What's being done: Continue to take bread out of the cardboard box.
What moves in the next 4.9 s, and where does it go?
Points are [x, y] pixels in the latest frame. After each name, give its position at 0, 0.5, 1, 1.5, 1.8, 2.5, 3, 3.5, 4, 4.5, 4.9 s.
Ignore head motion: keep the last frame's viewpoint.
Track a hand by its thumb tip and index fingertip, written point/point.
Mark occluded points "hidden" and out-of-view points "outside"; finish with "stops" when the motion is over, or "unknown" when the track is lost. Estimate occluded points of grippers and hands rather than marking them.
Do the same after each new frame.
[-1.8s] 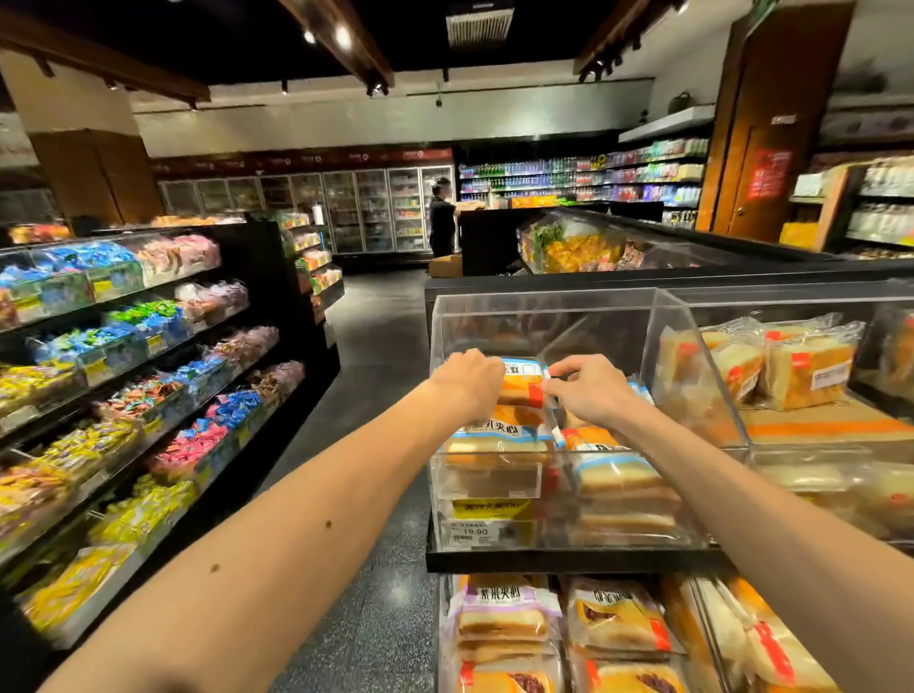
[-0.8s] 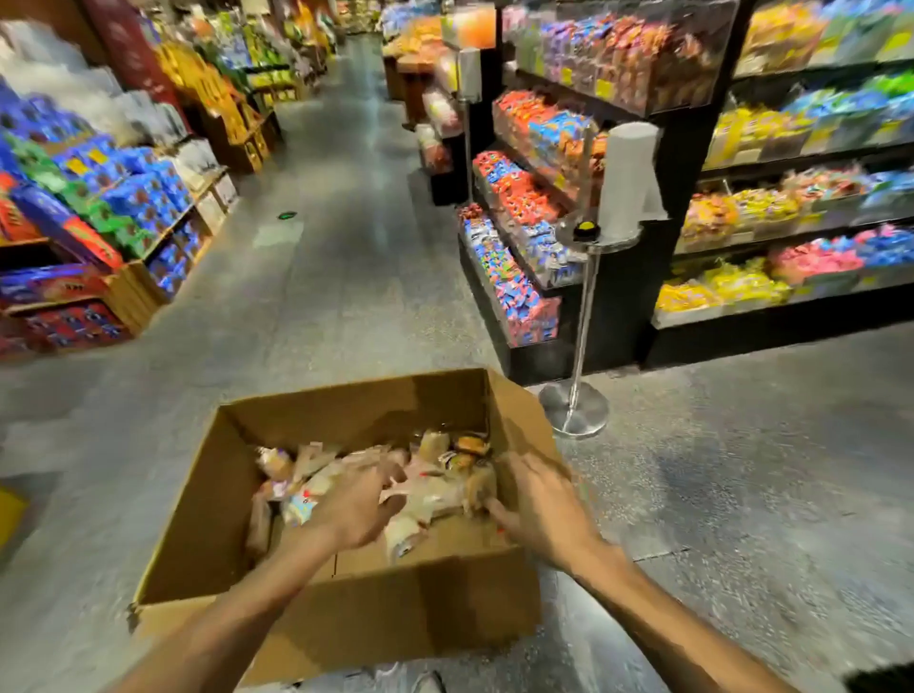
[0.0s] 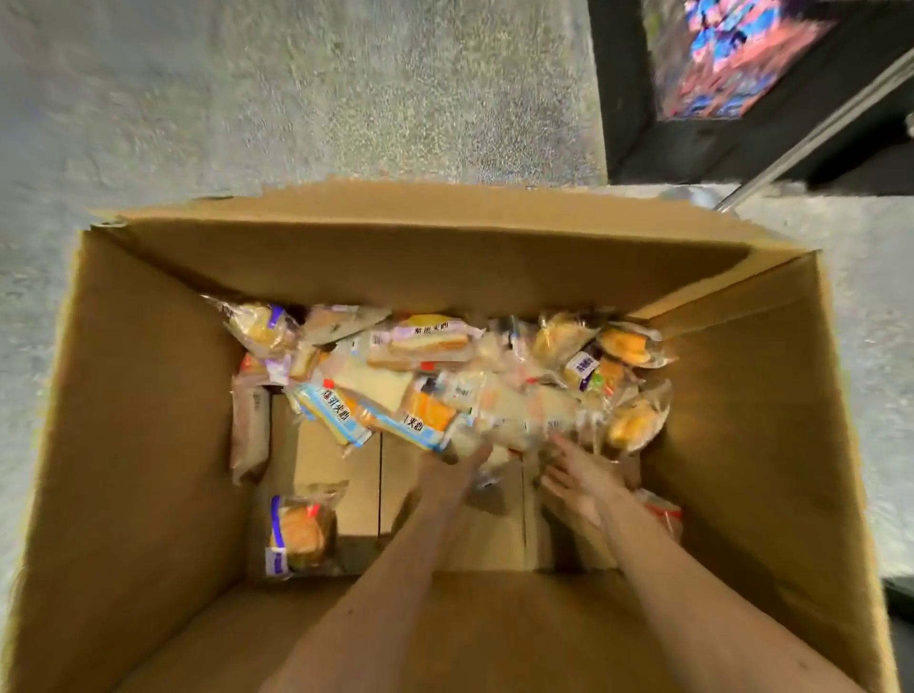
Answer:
blue-label sandwich bread pack: [496, 414] [492, 432] [490, 476] [479, 516] [566, 571] hidden hidden hidden hidden hidden hidden
blue-label sandwich bread pack: [466, 390] [466, 390] [483, 399] [503, 422] [691, 467] hidden hidden hidden hidden hidden hidden
blue-label sandwich bread pack: [551, 412] [553, 415] [535, 451] [571, 468] [763, 559] hidden hidden hidden hidden hidden hidden
left hand: [497, 448]/[466, 456] [524, 427]/[465, 435] [495, 448]/[481, 447] [503, 469]/[491, 460] [587, 583]/[575, 517] unknown
right hand: [545, 437]/[543, 442] [536, 413]/[537, 430] [509, 461]/[522, 472] [542, 457]/[531, 460] [729, 558]/[678, 496] unknown

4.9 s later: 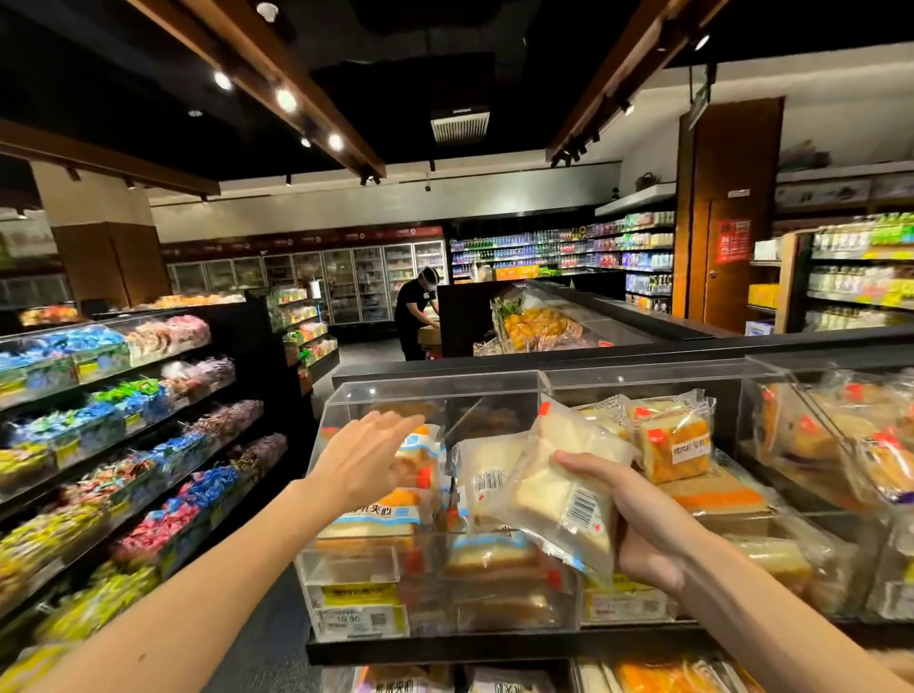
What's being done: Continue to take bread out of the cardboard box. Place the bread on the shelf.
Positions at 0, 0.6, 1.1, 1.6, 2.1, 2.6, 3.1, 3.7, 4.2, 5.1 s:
blue-label sandwich bread pack: [404, 447] [376, 448] stops
blue-label sandwich bread pack: [488, 477] [463, 449] [503, 467] [499, 469] [494, 475] [488, 482] hidden hidden hidden hidden
blue-label sandwich bread pack: [564, 486] [594, 457] [604, 486] [598, 466] [519, 454] [488, 443] [494, 445] [490, 468] stops
left hand: [409, 459]/[425, 409] [450, 445]/[444, 413] [493, 458]/[482, 417] [500, 477]/[492, 469] [548, 408]/[543, 437] [486, 431]/[455, 407] [457, 466]/[474, 450] [447, 454]/[449, 458] unknown
right hand: [552, 467]/[536, 460] [579, 434]/[565, 438] [593, 460]/[581, 455] [596, 473]/[584, 454] [538, 499]/[524, 409] [524, 461]/[509, 445] [517, 458]/[502, 448] [489, 478]/[503, 476] unknown

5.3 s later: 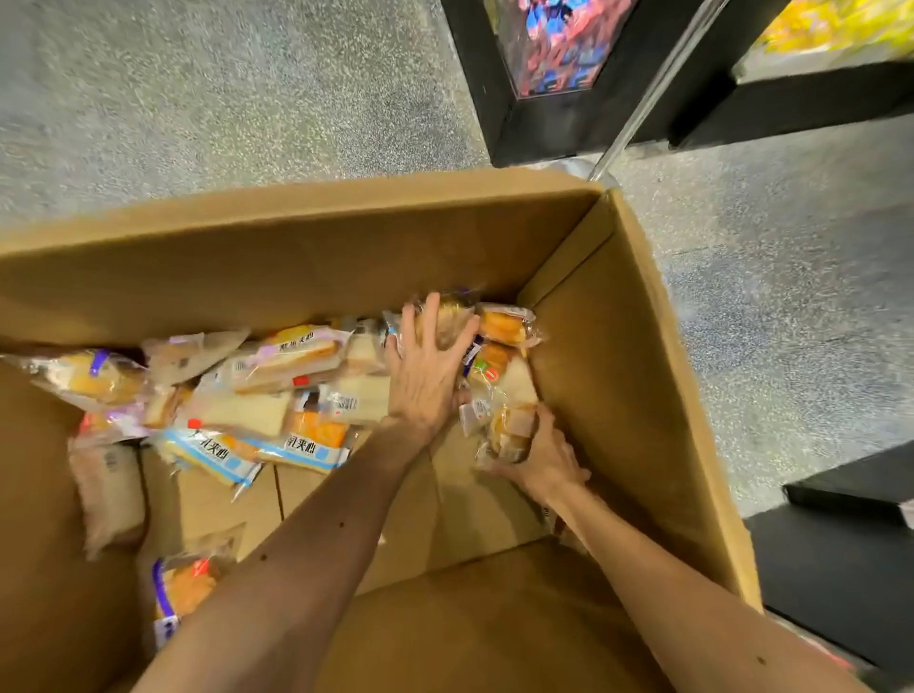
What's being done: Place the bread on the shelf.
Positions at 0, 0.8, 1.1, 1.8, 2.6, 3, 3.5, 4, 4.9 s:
round bun in orange-striped wrapper: [513, 427] [515, 431] [512, 454] hidden hidden hidden hidden hidden hidden
round bun in blue-striped wrapper: [503, 327] [483, 376] [459, 406] hidden hidden hidden hidden hidden hidden
round bun in blue-striped wrapper: [450, 320] [452, 345] [398, 391] hidden hidden hidden hidden hidden hidden
left hand: [465, 393]/[471, 313] [483, 384]/[458, 361] [452, 415]/[419, 398] unknown
right hand: [479, 461]/[542, 404] [487, 455]/[531, 413] [505, 491]/[540, 420] unknown

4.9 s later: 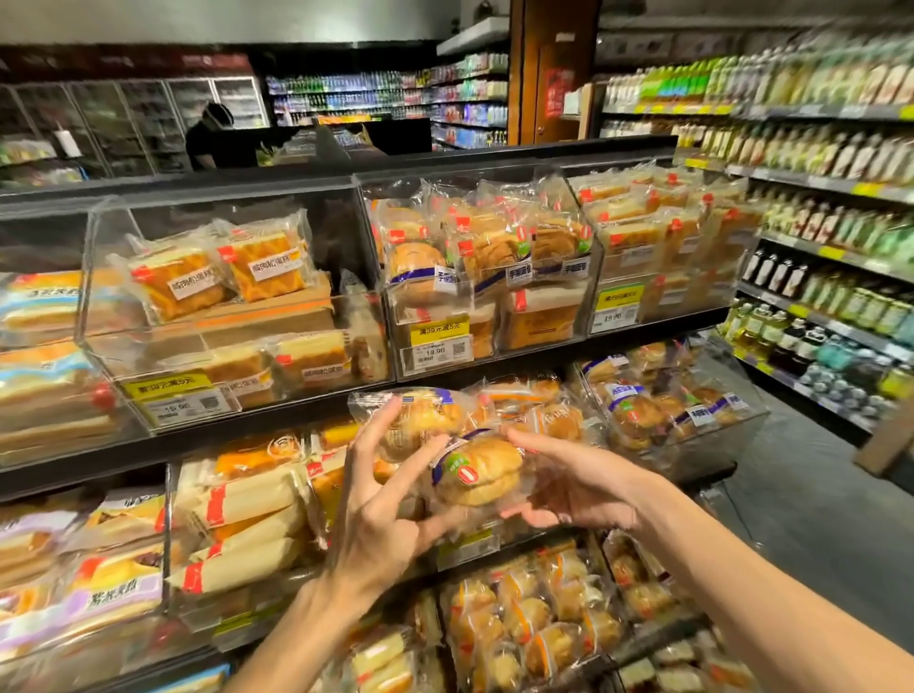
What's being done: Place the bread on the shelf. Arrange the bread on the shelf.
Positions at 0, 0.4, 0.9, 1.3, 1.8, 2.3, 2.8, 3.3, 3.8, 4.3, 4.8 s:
round bun in blue-striped wrapper: [477, 470] [613, 483] [730, 388] [688, 386] [704, 384] hidden hidden hidden hidden hidden hidden
round bun in blue-striped wrapper: [421, 421] [482, 433] [636, 401] [682, 393] [727, 372] [761, 356] [734, 367] [722, 382] [735, 346] hidden hidden
left hand: [469, 494]/[438, 423] [536, 460]/[477, 414] [659, 409]/[613, 381] [681, 385]/[659, 367] [707, 364]/[732, 363] [747, 336]/[757, 348] [751, 377]/[708, 345] [733, 393]/[689, 381] [713, 341]/[691, 333] unknown
right hand: [501, 442]/[484, 465] [635, 471]/[612, 470] [743, 379]/[739, 391] [693, 376]/[706, 389] [714, 361]/[709, 388] [776, 372]/[758, 325] [749, 384]/[741, 352] [735, 407]/[727, 364] [743, 338]/[713, 315] outside unknown

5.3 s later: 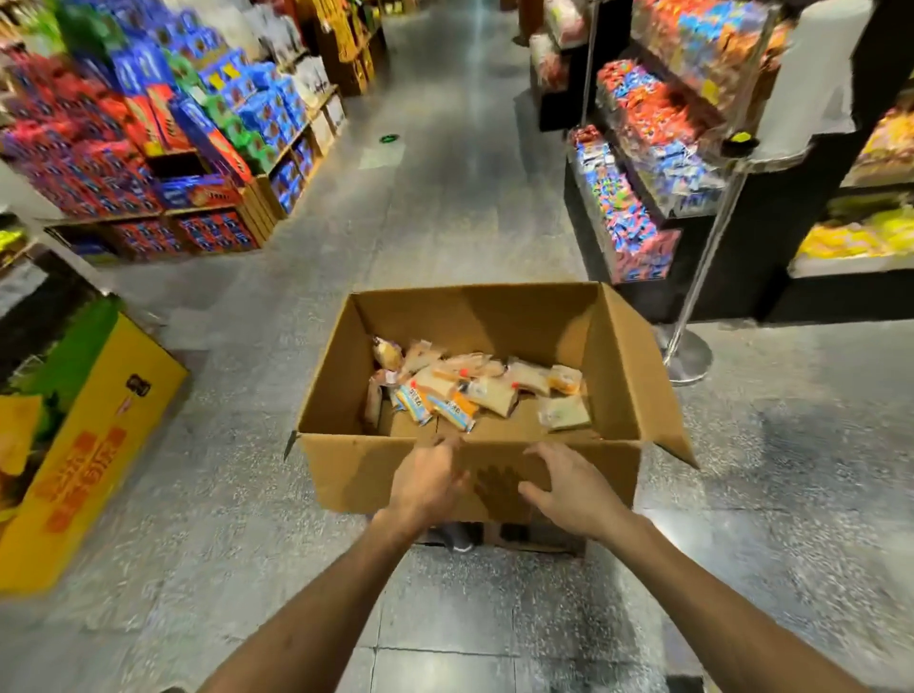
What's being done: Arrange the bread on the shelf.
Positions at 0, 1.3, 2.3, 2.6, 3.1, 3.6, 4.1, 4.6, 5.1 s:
purple-label sandwich bread pack: [464, 366] [459, 352] [480, 352] [524, 310] outside hidden hidden outside outside
blue-label sandwich bread pack: [436, 381] [427, 372] [433, 342] [477, 295] [817, 307] outside outside outside outside
blue-label sandwich bread pack: [456, 409] [451, 389] [441, 377] [477, 336] [788, 408] outside outside outside outside
left hand: [467, 465]/[461, 443] [445, 377]/[433, 403] [441, 366]/[438, 378] [482, 321]/[489, 329] [818, 339]/[826, 367] outside outside outside outside
right hand: [518, 479]/[526, 446] [466, 350]/[496, 375] [495, 370]/[503, 372] [542, 334]/[540, 334] outside outside outside outside outside

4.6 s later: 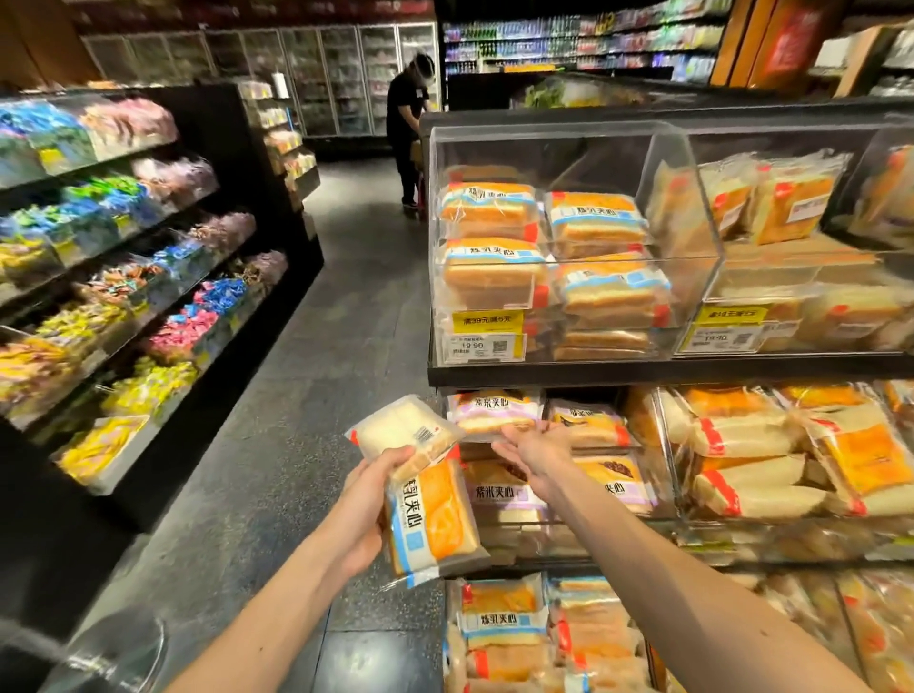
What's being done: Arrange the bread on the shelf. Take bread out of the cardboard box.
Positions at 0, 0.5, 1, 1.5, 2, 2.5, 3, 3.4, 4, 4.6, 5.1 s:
blue-label sandwich bread pack: [404, 433] [404, 422] [403, 380] [452, 229] [516, 189] [503, 175] [497, 143] hidden hidden hidden hidden
blue-label sandwich bread pack: [431, 517] [423, 504] [456, 476] [580, 339] [678, 218] [628, 198] [595, 154] [520, 157] [489, 146] [538, 142] hidden
left hand: [418, 452]/[418, 462] [416, 440]/[427, 444] [417, 405]/[410, 380] [468, 253]/[446, 209] [486, 191]/[501, 179] [503, 189]/[500, 155] [577, 214]/[572, 165] [466, 190]/[482, 171] [463, 171]/[462, 167] [298, 387]/[276, 350] outside
right hand: [501, 434]/[522, 423] [503, 414]/[536, 430] [455, 456]/[458, 435] [565, 338]/[554, 314] [670, 214]/[673, 214] [623, 194]/[618, 200] [585, 180]/[580, 179] [534, 178]/[565, 169] [512, 180]/[551, 151] [331, 427]/[334, 363] outside

